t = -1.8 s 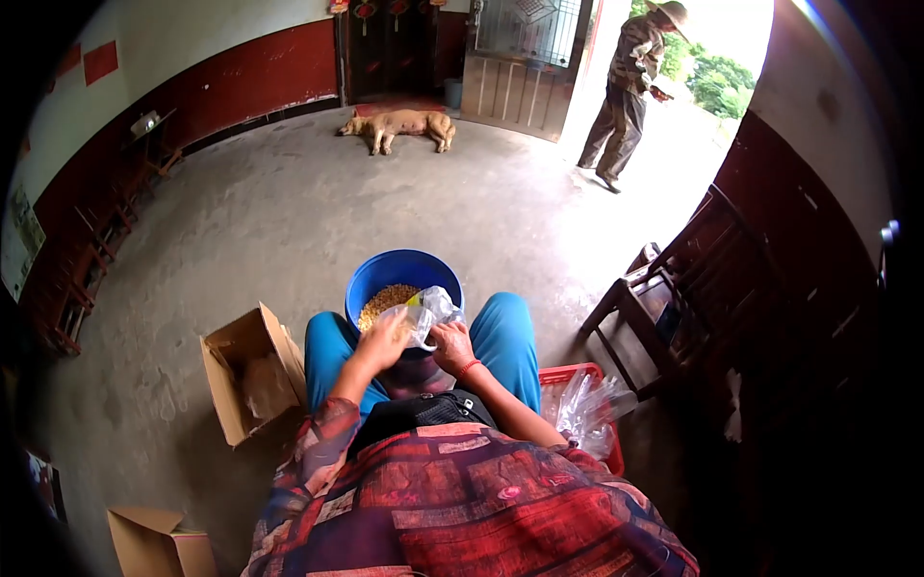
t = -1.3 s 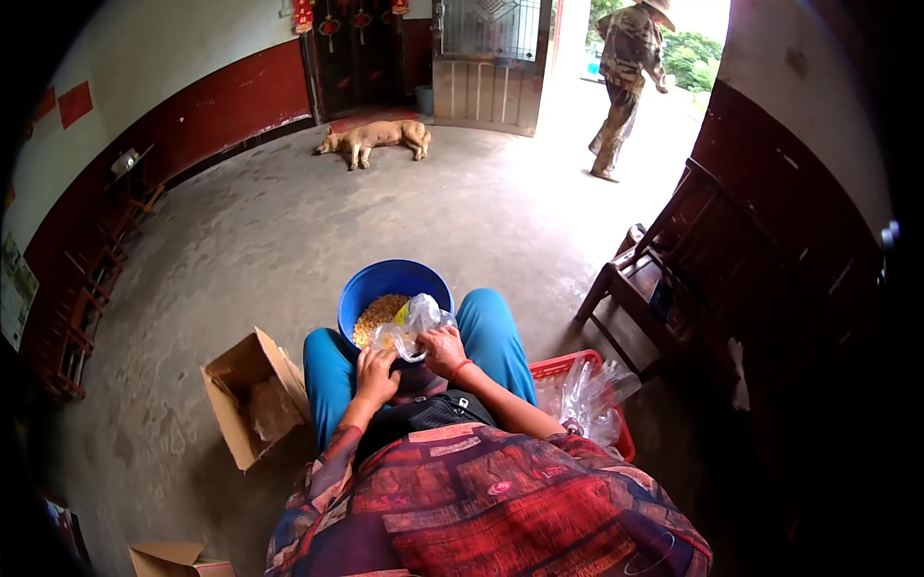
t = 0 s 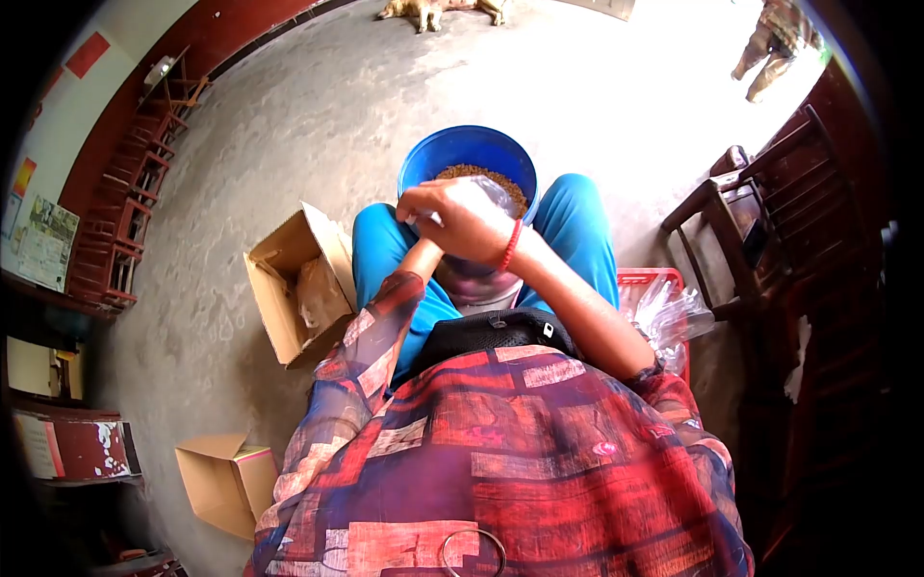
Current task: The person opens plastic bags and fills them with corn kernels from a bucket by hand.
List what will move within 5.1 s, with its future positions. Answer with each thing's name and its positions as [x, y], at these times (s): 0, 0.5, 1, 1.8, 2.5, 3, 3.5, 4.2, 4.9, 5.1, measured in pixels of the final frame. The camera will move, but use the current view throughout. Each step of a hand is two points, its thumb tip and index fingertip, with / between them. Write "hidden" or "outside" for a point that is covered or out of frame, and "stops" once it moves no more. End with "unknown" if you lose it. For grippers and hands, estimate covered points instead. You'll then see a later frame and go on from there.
clear plastic bag of corn with loop handles: [484, 202] [450, 200] [467, 190] [446, 213] [456, 219] [453, 199] [474, 201] [448, 193] stops
left hand: [469, 201]/[449, 181] [445, 179]/[453, 180] [475, 201]/[458, 169] [454, 189]/[449, 181] [447, 183]/[449, 182] [449, 180]/[453, 182] [448, 177]/[454, 180] [438, 162]/[448, 167] [423, 154]/[445, 157] [429, 154]/[446, 153]
right hand: [426, 214]/[413, 208] [478, 215]/[477, 173] [454, 211]/[450, 196] [440, 209]/[438, 188] [481, 163]/[472, 136] [513, 172]/[508, 134] [516, 172]/[509, 135] [515, 171]/[509, 133] [480, 177]/[467, 182] [485, 161]/[463, 173]

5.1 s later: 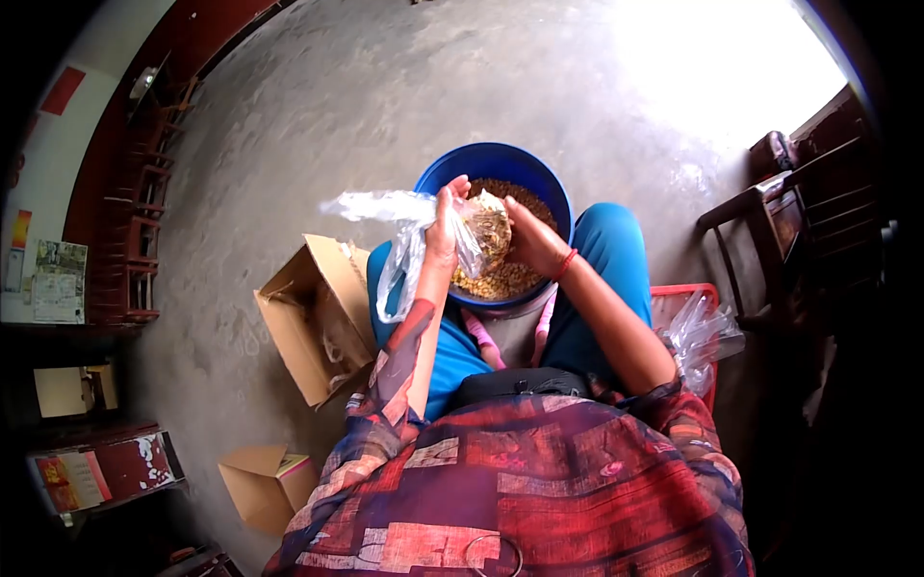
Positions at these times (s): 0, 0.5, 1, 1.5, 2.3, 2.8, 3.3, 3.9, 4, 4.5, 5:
clear plastic bag of corn with loop handles: [474, 234] [479, 229] [467, 235] [346, 232] [318, 358] [333, 367] hidden hidden hidden hidden hidden
left hand: [442, 188]/[462, 180] [457, 198]/[473, 204] [478, 222]/[485, 209] [304, 225]/[328, 204] [313, 344]/[318, 345] [337, 371]/[338, 370] [372, 351]/[375, 351] [368, 349]/[375, 353] [366, 348]/[372, 351] [316, 311]/[315, 303] [330, 249]/[336, 236]
right hand: [511, 200]/[484, 207] [513, 202]/[499, 201] [499, 227]/[498, 209] [498, 232]/[493, 226] [494, 248]/[488, 247] [497, 249]/[490, 248] [496, 253]/[490, 247] [494, 253]/[487, 247] [493, 252]/[486, 246] [643, 209]/[635, 196] [663, 368]/[666, 360]

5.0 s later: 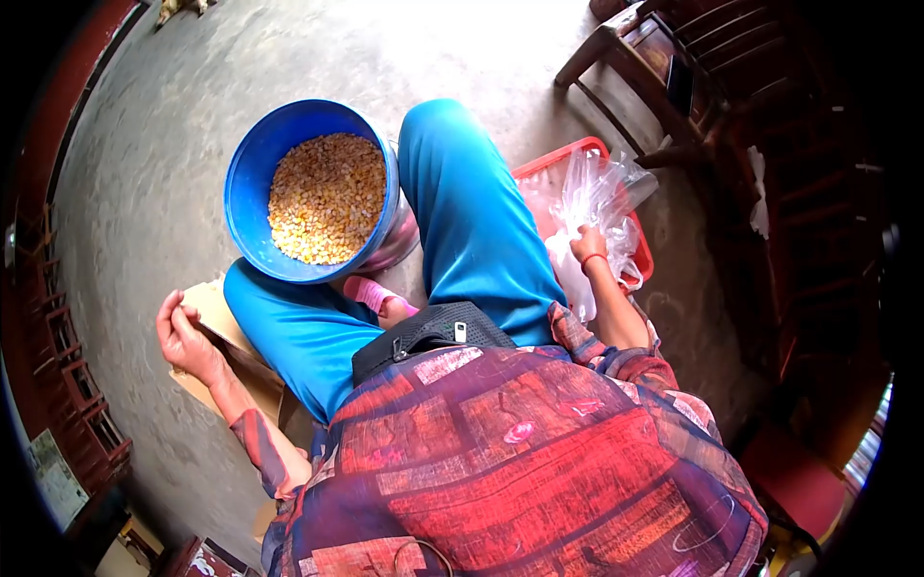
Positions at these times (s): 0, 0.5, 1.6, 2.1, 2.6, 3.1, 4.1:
clear plastic bag: hidden [590, 203] [589, 210] [423, 263] [332, 192] [341, 182] [330, 221]
left hand: [176, 308]/[174, 294] [292, 236]/[303, 228] [315, 233]/[325, 222] [412, 280]/[408, 242] [298, 221]/[313, 213] [317, 226]/[329, 213] [293, 266]/[296, 256]
right hand: [576, 239]/[577, 230] [591, 227]/[595, 216] [618, 195]/[612, 193] [461, 285]/[461, 276] [479, 111]/[442, 114] [366, 193]/[358, 180] [375, 167]/[380, 138]

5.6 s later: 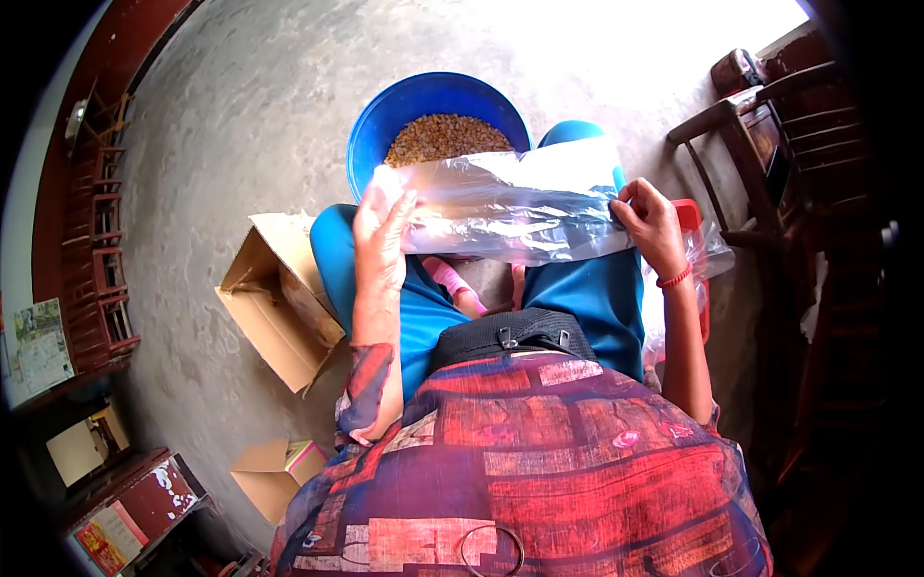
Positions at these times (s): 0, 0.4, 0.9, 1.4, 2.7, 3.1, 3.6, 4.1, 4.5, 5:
clear plastic bag: [508, 205] [508, 214] [515, 216] [501, 199] [519, 187] [520, 181] [525, 179] [525, 214] [509, 187] [508, 177]
left hand: [409, 196]/[395, 172] [407, 192]/[418, 194] [413, 181]/[404, 190] [406, 169]/[400, 153] [531, 199]/[533, 197] [469, 178]/[477, 170] [425, 211]/[429, 188] [474, 171]/[477, 156] [445, 159]/[457, 155] [454, 257]/[449, 235]
right hand: [615, 204]/[624, 201] [625, 210]/[629, 219] [629, 224]/[630, 227] [616, 227]/[606, 226] [561, 218]/[564, 222] [581, 193]/[582, 201] [656, 161]/[652, 165] [601, 172]/[584, 167] [524, 234]/[505, 228] [541, 169]/[540, 123]

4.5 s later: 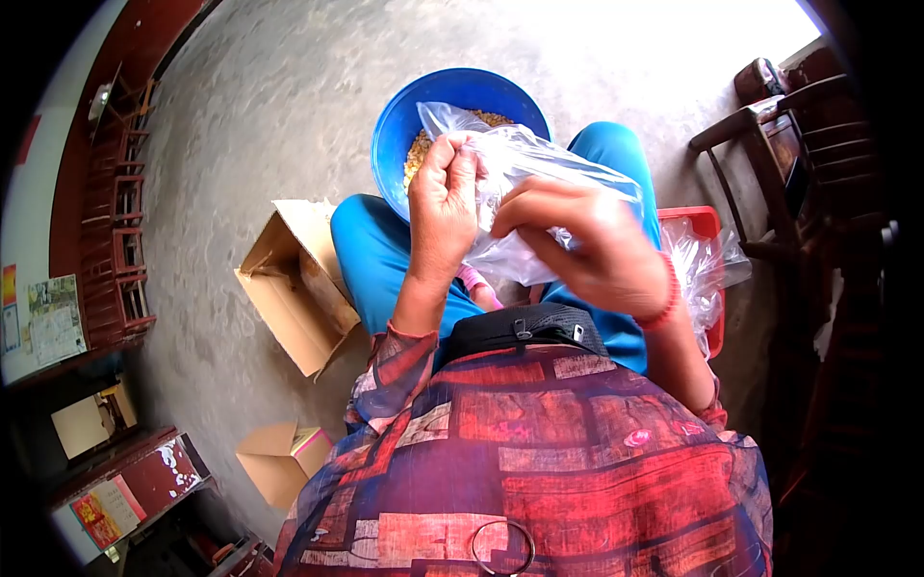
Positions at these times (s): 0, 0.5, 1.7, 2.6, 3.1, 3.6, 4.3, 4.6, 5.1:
clear plastic bag: [527, 176] [527, 168] [378, 98] [419, 113] [424, 103] [497, 158] [388, 124] [402, 131] [442, 111]
left hand: [467, 148]/[478, 145] [471, 242]/[468, 220] [374, 162]/[372, 150] [377, 138]/[398, 145] [403, 86]/[417, 88] [414, 127]/[435, 157] [345, 120]/[350, 97] [371, 131]/[388, 110] [405, 144]/[421, 127]
right hand: [540, 221]/[522, 213] [561, 163]/[560, 119] [392, 87]/[391, 40] [465, 145]/[440, 122] [469, 186]/[463, 180] [442, 175]/[444, 167] [430, 205]/[434, 196] [446, 211]/[455, 212] [446, 188]/[446, 203]

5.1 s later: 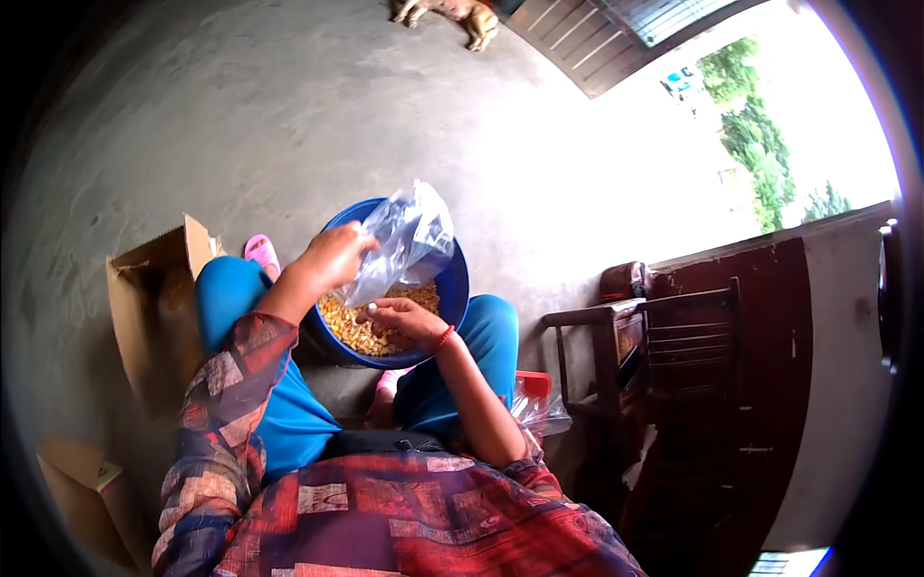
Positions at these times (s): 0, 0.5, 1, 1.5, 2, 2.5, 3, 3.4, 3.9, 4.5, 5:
clear plastic bag: [401, 242] [408, 241] [395, 246] [391, 252] [397, 248] [400, 260] [400, 264] [400, 266] [404, 259] [397, 261] [394, 257]
left hand: [355, 252]/[374, 245] [363, 257]/[378, 252] [352, 254]/[375, 236] [341, 246]/[354, 229] [354, 234]/[368, 219] [355, 243]/[367, 239] [362, 249]/[373, 244] [358, 250]/[380, 246] [360, 259]/[368, 248] [362, 260]/[371, 245] [356, 247]/[378, 224]
right hand: [372, 312]/[366, 324] [400, 247]/[389, 258] [408, 231]/[400, 230] [394, 294]/[387, 265] [413, 282]/[406, 259] [344, 318]/[337, 313] [358, 342]/[358, 335] [362, 339]/[361, 337] [374, 301]/[371, 318] [410, 258]/[404, 243] [423, 275]/[450, 242]

